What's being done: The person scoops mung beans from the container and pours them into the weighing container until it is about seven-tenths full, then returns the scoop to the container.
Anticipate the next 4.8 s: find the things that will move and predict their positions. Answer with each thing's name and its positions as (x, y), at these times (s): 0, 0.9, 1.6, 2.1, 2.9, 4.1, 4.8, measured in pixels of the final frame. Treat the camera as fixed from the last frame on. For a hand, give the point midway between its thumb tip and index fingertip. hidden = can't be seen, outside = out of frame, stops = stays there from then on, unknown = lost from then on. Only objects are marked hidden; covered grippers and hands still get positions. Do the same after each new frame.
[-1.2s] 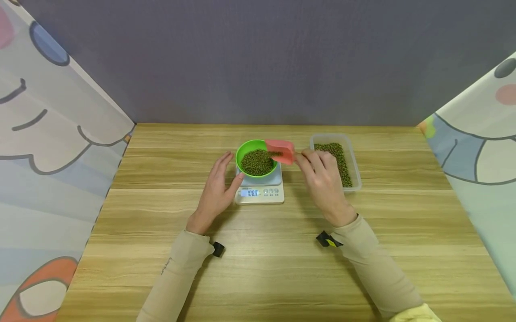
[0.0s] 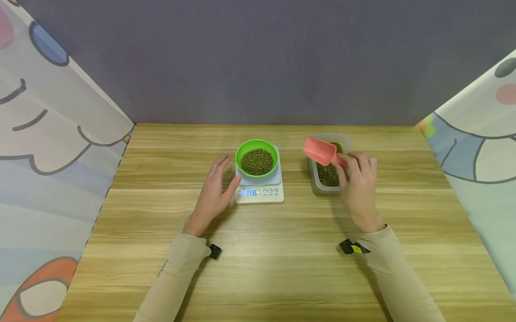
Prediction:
pink plastic scoop: (324, 153) (341, 168) (339, 168) (334, 161) (333, 158) stops
right hand: (339, 159) (355, 175) (352, 174) (345, 167) (341, 162) (347, 166) (350, 165)

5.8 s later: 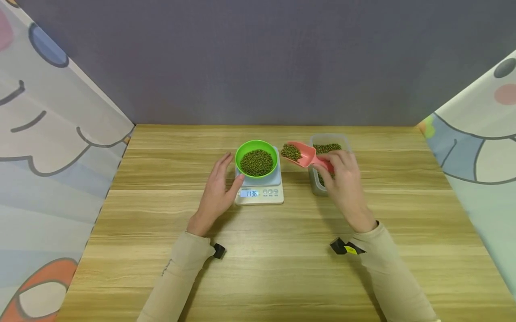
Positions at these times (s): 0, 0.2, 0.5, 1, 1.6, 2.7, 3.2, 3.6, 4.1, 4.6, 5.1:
pink plastic scoop: (303, 156) (294, 154) (284, 156) (283, 155) (285, 154) (342, 165) (353, 174) (352, 175) (345, 178) (342, 178) (339, 176)
right hand: (319, 162) (308, 160) (297, 161) (295, 160) (299, 160) (360, 171) (369, 173) (372, 172) (358, 177) (356, 179) (352, 177)

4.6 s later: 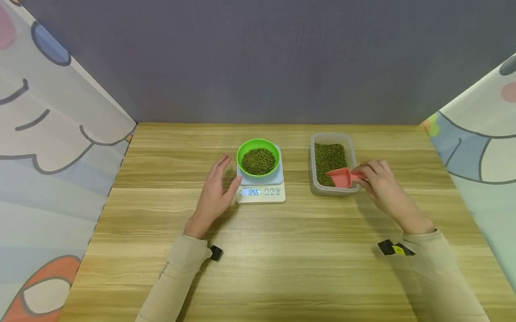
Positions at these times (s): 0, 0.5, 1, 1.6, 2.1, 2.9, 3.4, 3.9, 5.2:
pink plastic scoop: (344, 177) (341, 175) (340, 176) (341, 175) (343, 174) (347, 167) (324, 157) (293, 149) (287, 147)
right hand: (358, 179) (355, 176) (353, 176) (359, 178) (362, 177) (368, 172) (343, 160) (309, 147) (302, 148)

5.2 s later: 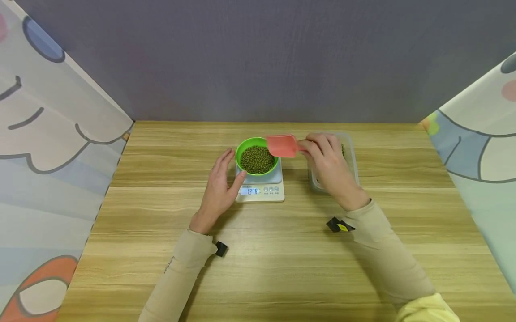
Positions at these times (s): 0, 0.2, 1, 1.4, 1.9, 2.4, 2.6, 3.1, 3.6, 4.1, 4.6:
pink plastic scoop: (286, 146) (293, 148) (323, 156) (336, 160) (342, 168) (343, 168) (339, 170) (336, 170) (335, 170) (338, 170) (339, 171)
right hand: (302, 148) (309, 149) (342, 159) (356, 166) (361, 171) (360, 169) (355, 169) (350, 170) (349, 171) (354, 172) (359, 174)

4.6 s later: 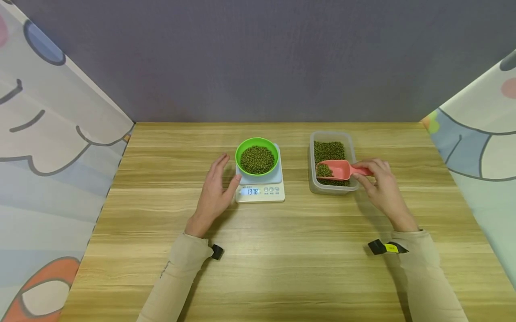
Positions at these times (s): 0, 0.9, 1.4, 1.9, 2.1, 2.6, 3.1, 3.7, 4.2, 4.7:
pink plastic scoop: (339, 170) (342, 165) (324, 153) (293, 146) (286, 144) (281, 145) (281, 143) (296, 143) (314, 145) (331, 147)
right hand: (359, 173) (362, 169) (344, 156) (310, 143) (301, 141) (296, 144) (300, 144) (311, 145) (332, 146) (348, 149)

